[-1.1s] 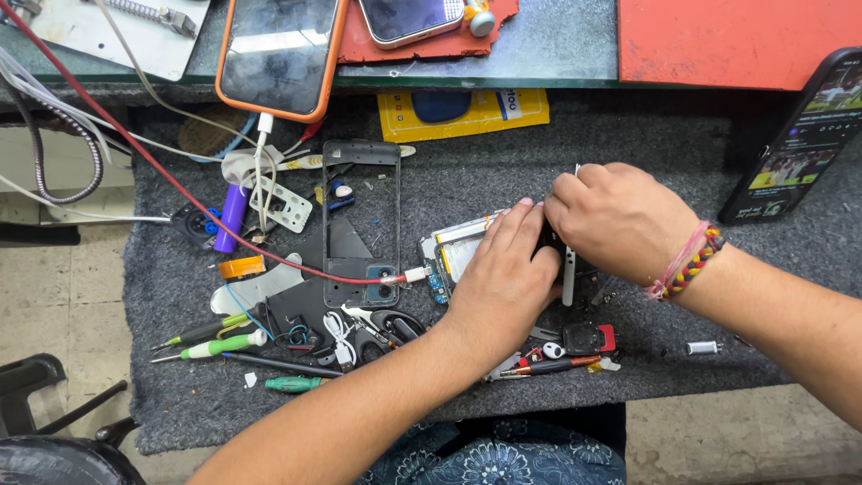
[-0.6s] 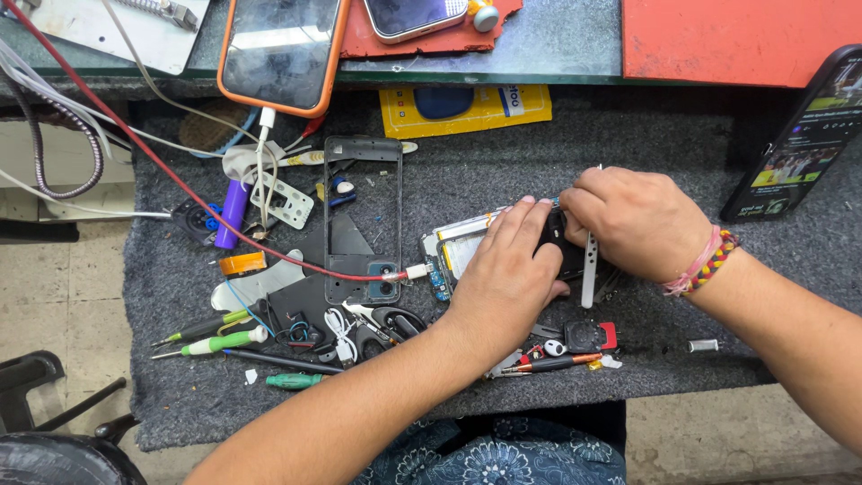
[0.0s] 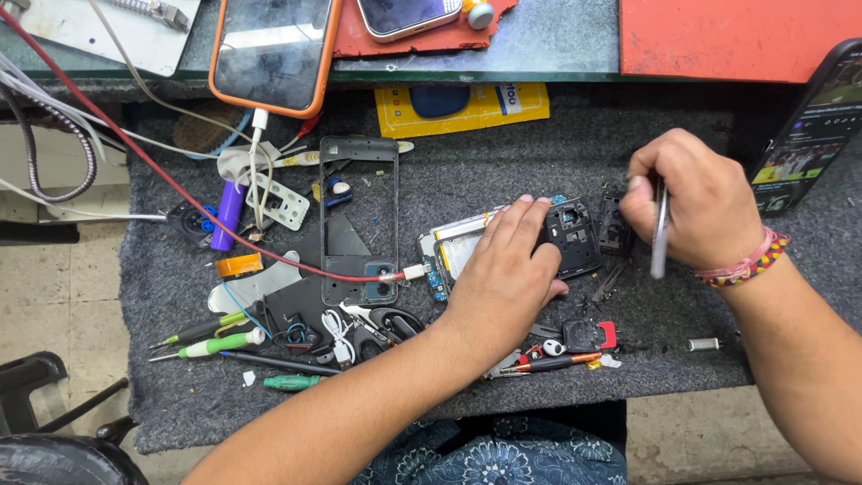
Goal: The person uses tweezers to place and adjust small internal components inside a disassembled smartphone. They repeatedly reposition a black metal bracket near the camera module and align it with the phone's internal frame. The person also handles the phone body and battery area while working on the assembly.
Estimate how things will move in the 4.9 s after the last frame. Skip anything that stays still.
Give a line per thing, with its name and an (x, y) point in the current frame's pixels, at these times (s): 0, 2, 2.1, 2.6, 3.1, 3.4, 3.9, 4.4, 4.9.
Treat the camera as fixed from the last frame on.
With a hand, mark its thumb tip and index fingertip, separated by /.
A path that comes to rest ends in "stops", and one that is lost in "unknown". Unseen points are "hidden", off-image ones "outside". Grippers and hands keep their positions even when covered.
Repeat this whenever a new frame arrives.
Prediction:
silver perforated tweezers: (660, 222) (630, 177) stops
smartphone body with exposed battery: (485, 248) (498, 250) (498, 250) (498, 250) (498, 250) (498, 250) (519, 255) (521, 249) (522, 244)
green-edged phone frame with black camera bracket: (523, 245) (513, 224) (521, 228) (550, 181) (554, 178) (558, 169) (559, 164) (561, 154) (560, 162)
red charging cable: (182, 189) (182, 189) (182, 189) (182, 189) (169, 170) (159, 165) (183, 155) (194, 168) (194, 168)
left hand: (564, 293)/(544, 265) (548, 268)/(534, 201) (553, 276)/(545, 203) (453, 204)/(441, 174) (431, 287)/(422, 269) (424, 288)/(421, 270) (446, 277)/(441, 245) (513, 269)/(494, 204) (521, 283)/(494, 204)

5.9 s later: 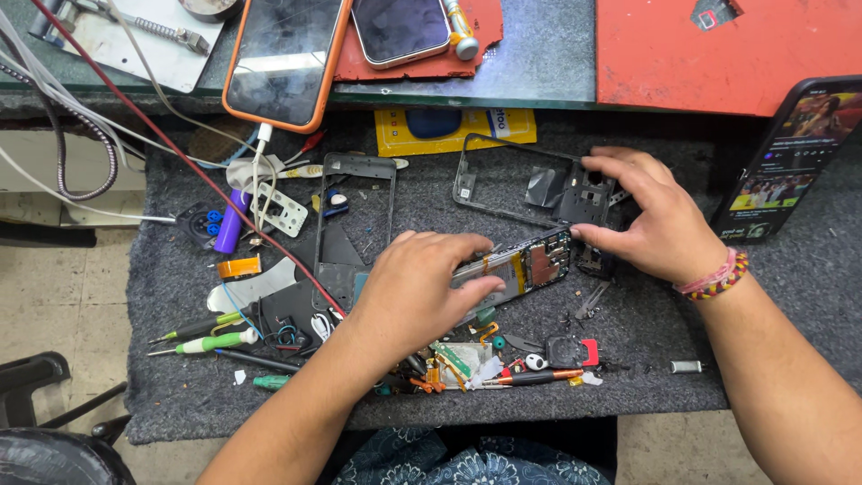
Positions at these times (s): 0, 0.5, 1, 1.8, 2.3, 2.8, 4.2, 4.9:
smartphone body with exposed battery: (504, 272) (508, 273) (498, 277) (486, 280) (493, 278) (493, 281) (506, 271) (513, 287)
green-edged phone frame with black camera bracket: (532, 183) (529, 187) (538, 181) (497, 284) (501, 285) (502, 284) (508, 270) (515, 287)
left hand: (497, 285)/(485, 248) (496, 282)/(493, 259) (473, 247)/(483, 266) (474, 267)/(490, 260) (476, 283)/(492, 262) (476, 292)/(493, 268) (499, 295)/(500, 282) (493, 293)/(494, 282)
right hand: (579, 235)/(590, 162) (577, 237)/(576, 181) (581, 235)/(596, 162) (547, 314)/(528, 245) (564, 250)/(550, 230) (568, 257)/(553, 240) (495, 270)/(490, 253) unknown

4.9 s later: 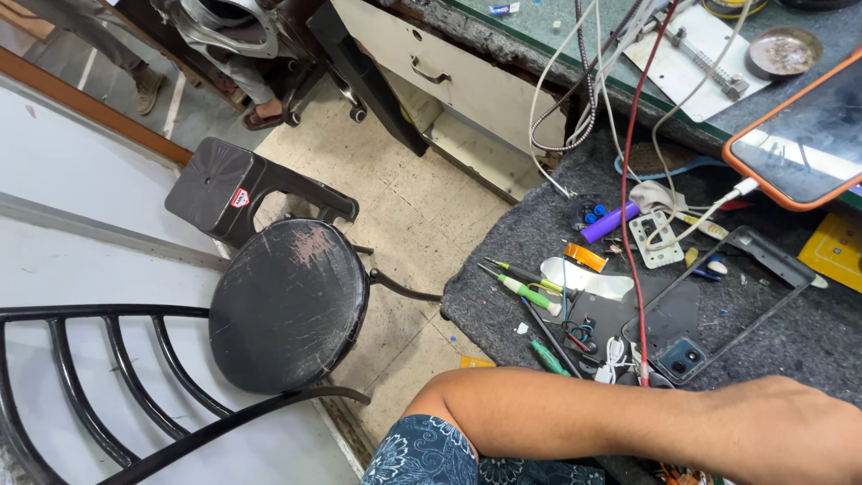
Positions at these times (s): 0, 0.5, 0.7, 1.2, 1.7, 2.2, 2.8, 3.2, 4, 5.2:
left hand: outside/(848, 473) outside outside outside outside outside outside outside outside outside

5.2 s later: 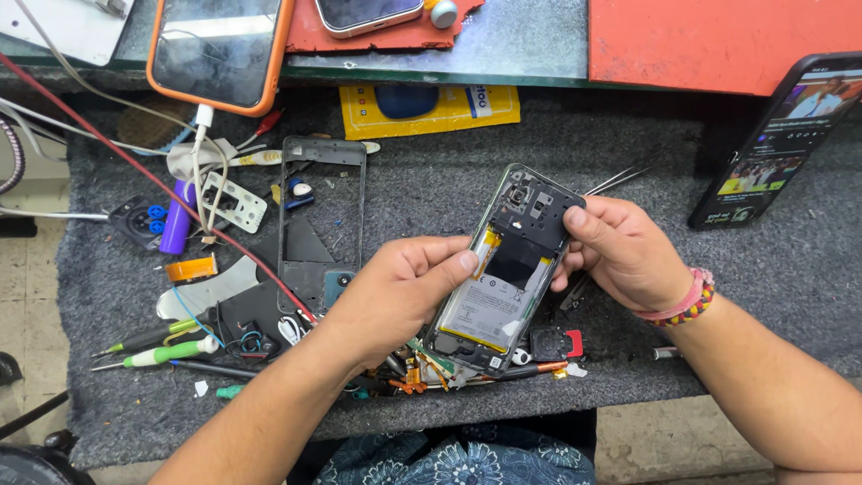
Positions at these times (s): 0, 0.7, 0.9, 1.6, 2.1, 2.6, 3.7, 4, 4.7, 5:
smartphone body with exposed battery: (505, 269) (508, 257) (506, 245) (504, 251) (502, 248) (501, 249) (504, 254) (506, 254) (502, 251) (516, 263)
green-edged phone frame with black camera bracket: (506, 267) (509, 256) (506, 244) (529, 252) (524, 250) (522, 251) (511, 255) (510, 255) (501, 251) (516, 263)
left hand: (475, 258)/(506, 256) (478, 284)/(502, 223) (489, 286)/(495, 211) (498, 283)/(500, 218) (488, 244)/(496, 223) (488, 248)/(496, 224) (486, 250)/(504, 227) (490, 253)/(505, 230) (505, 270)/(503, 228) (519, 284)/(514, 241)
right hand: (577, 213)/(557, 235) (550, 236)/(545, 175) (542, 254)/(559, 168) (526, 305)/(532, 194) (524, 304)/(537, 194) (523, 307)/(538, 194) (512, 317)/(527, 207) (508, 313)/(525, 207) (539, 240)/(545, 177) (547, 203)/(538, 150)

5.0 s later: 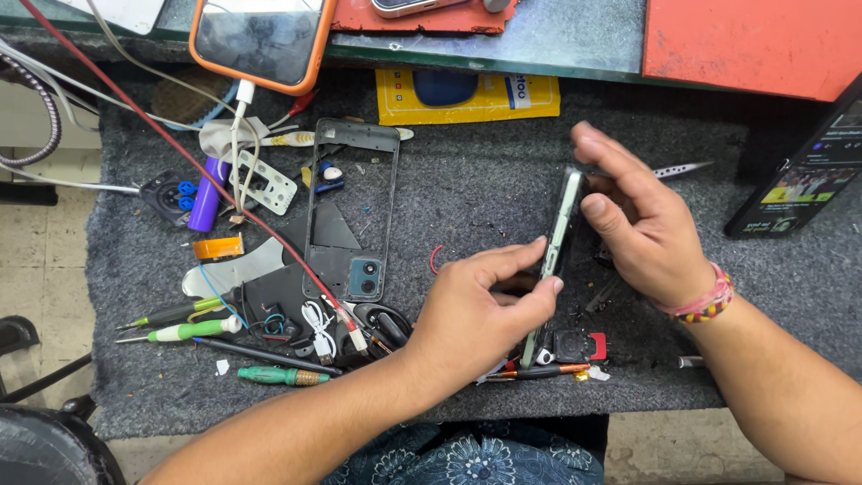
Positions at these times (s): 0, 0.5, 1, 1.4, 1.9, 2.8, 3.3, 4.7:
smartphone body with exposed battery: (552, 264) (560, 269) (560, 275) (557, 271) (547, 255) (545, 263) (537, 268) (565, 217)
green-edged phone frame with black camera bracket: (552, 264) (563, 269) (562, 275) (558, 271) (547, 255) (549, 272) (535, 275) (568, 216)
left hand: (555, 286)/(550, 242) (561, 304)/(557, 253) (561, 306)/(558, 256) (553, 304)/(560, 257) (519, 285)/(533, 247) (539, 297)/(543, 265) (535, 297)/(526, 267) (487, 241)/(498, 227)
right hand: (587, 205)/(581, 149) (604, 199)/(579, 167) (601, 196)/(581, 176) (600, 199)/(582, 178) (626, 225)/(619, 215) (557, 281)/(566, 265) (566, 273)/(566, 251) (664, 185)/(643, 167)

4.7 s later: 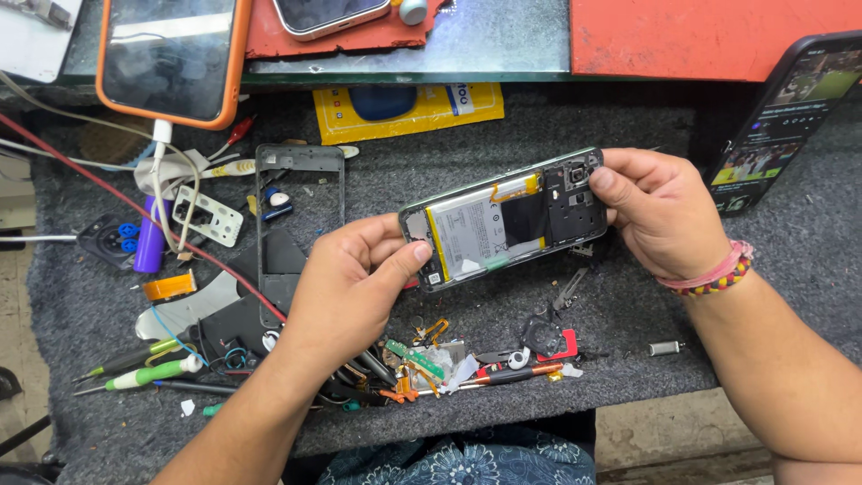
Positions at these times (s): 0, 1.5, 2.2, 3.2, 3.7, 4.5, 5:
smartphone body with exposed battery: (504, 220) (493, 180) (525, 214) (492, 243) (483, 247) (489, 244) (482, 246)
green-edged phone frame with black camera bracket: (506, 218) (496, 179) (527, 213) (495, 243) (485, 261) (492, 257) (485, 259)
left hand: (425, 253)/(438, 237) (420, 243)/(432, 225) (459, 284)/(456, 245) (447, 273)/(449, 249) (459, 281)/(456, 249) (479, 280)/(471, 251) (476, 279)/(470, 250)
right hand: (598, 177)/(578, 161) (603, 180)/(585, 220) (547, 260)/(533, 262) (558, 243)/(546, 198) (533, 262)/(524, 240) (515, 259)/(523, 249) (508, 262)/(514, 255)

